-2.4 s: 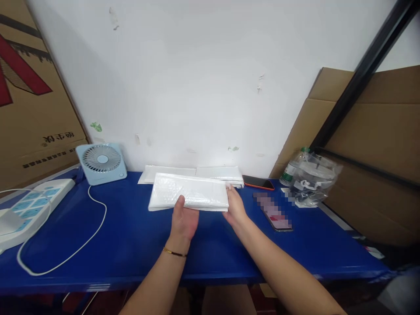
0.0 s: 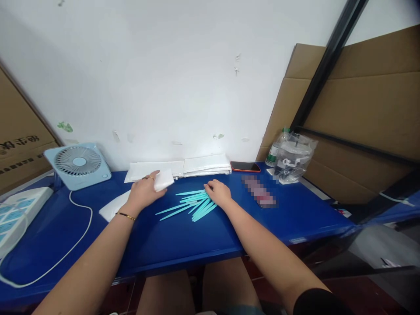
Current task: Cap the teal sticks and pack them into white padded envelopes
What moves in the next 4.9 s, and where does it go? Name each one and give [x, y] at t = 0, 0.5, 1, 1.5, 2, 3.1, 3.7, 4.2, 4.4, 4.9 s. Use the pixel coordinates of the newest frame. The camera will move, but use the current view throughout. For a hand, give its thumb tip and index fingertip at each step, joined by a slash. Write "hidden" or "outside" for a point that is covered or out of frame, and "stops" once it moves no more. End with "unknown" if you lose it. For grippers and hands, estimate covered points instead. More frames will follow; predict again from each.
teal stick: hidden hidden [199, 195] [195, 188] [192, 185] stops
left hand: [168, 189]/[159, 170] [200, 212]/[197, 190] [191, 197]/[191, 198] [188, 192]/[186, 193] [194, 198]/[191, 199] [196, 195]/[191, 196] [192, 194]/[189, 191] [188, 195]/[185, 197] [189, 198]/[185, 196] [194, 195]/[191, 198]
right hand: [205, 184]/[207, 192] [214, 217]/[205, 185] [208, 194]/[209, 192] [211, 190]/[212, 188] [211, 199]/[212, 196] [206, 190]/[206, 192] [211, 190]/[211, 188] [213, 192]/[215, 190] [213, 191]/[214, 190] [207, 194]/[208, 194]

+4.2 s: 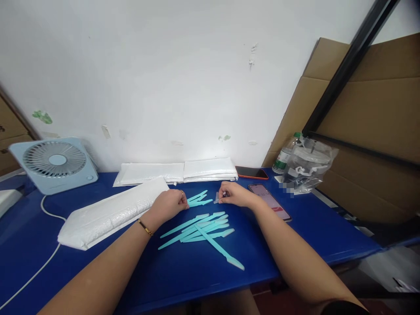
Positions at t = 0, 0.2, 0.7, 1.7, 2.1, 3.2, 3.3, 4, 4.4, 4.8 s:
left hand: [189, 206]/[185, 208] [191, 210]/[185, 208] [196, 207]/[193, 210] [200, 207]/[197, 207] [194, 206]/[192, 202] [193, 204]/[192, 209] [191, 204]/[190, 208] [211, 221]/[205, 224] [199, 209]/[195, 212] [204, 223]/[200, 223]
right hand: [219, 203]/[220, 201] [219, 203]/[220, 200] [212, 207]/[213, 206] [214, 205]/[215, 203] [220, 201]/[220, 198] [216, 201]/[217, 202] [218, 200]/[220, 200] [220, 219]/[220, 217] [220, 200]/[220, 200] [225, 218]/[224, 214]

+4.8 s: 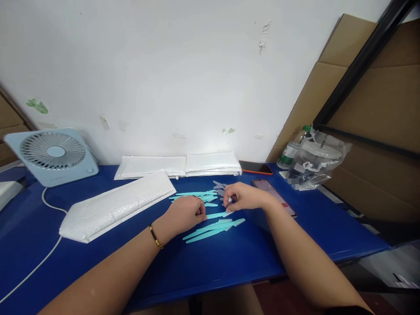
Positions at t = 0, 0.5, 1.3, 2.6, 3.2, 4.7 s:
bunch of teal sticks: [201, 199] [201, 199] [201, 199] [201, 199] [201, 199] [210, 219]
left hand: [207, 218]/[202, 218] [195, 203]/[192, 201] [195, 201]/[194, 206] [204, 214]/[202, 218] [193, 183]/[193, 193] [208, 216]/[210, 211]
right hand: [228, 214]/[227, 209] [229, 199]/[229, 194] [227, 198]/[229, 197] [225, 216]/[220, 210] [226, 180]/[223, 177] [212, 191]/[210, 190]

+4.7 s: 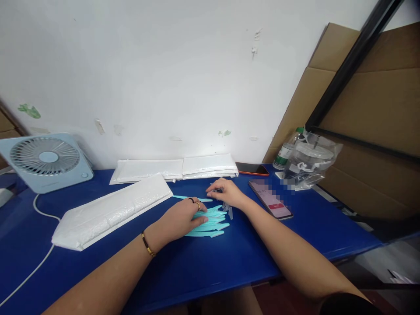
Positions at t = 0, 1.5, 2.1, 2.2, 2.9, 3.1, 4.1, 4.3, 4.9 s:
left hand: [205, 219]/[207, 214] [193, 201]/[192, 196] [191, 197]/[190, 203] [190, 196]/[190, 201] [195, 203]/[195, 201] [194, 207]/[192, 210] [187, 201]/[184, 207] [186, 201]/[184, 206] [193, 214]/[193, 213]
right hand: [209, 194]/[208, 192] [218, 192]/[216, 192] [216, 193]/[215, 194] [215, 194]/[214, 195] [220, 197]/[215, 197] [222, 204]/[219, 204] [221, 200]/[217, 202] [222, 200]/[218, 201] [231, 202]/[227, 202]

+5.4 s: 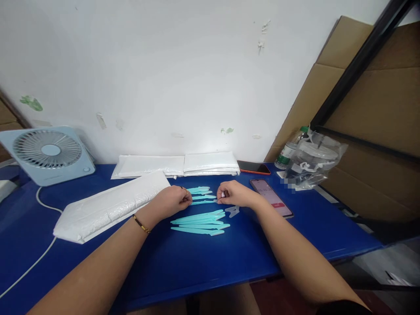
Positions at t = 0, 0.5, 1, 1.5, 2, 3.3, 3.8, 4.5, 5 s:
left hand: [191, 202]/[189, 207] [190, 200]/[188, 205] [200, 213]/[198, 212] [196, 209]/[195, 209] [191, 201]/[190, 207] [196, 211]/[193, 216] [191, 193]/[190, 202] [196, 195]/[197, 192] [196, 208]/[197, 210]
right hand: [219, 204]/[219, 201] [215, 202]/[214, 201] [234, 198]/[231, 196] [226, 202]/[226, 201] [223, 201]/[222, 200] [228, 200]/[223, 200] [223, 190]/[218, 189] [215, 194]/[209, 195] [228, 208]/[227, 207]

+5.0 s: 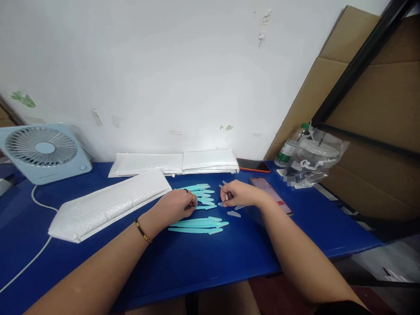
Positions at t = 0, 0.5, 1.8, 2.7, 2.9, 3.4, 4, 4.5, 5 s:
teal stick: [200, 226] [200, 226] [200, 226] [200, 226] [200, 226] [200, 226] [200, 226] [202, 225] [199, 210]
clear plastic cap: [234, 214] [234, 214] [234, 214] [234, 214] [234, 214] [225, 205] [216, 204] hidden hidden
left hand: [194, 206]/[195, 209] [192, 204]/[193, 208] [197, 210]/[193, 211] [200, 199]/[196, 200] [200, 204]/[196, 199] [197, 210]/[193, 213] [196, 207]/[192, 210] [203, 222]/[201, 217] [193, 209]/[193, 214]
right hand: [226, 207]/[226, 206] [220, 208]/[220, 206] [225, 204]/[220, 206] [216, 196]/[210, 195] [231, 206]/[228, 198] [234, 209]/[229, 207] [222, 206]/[220, 209] [228, 184]/[227, 185] [227, 192]/[222, 190]

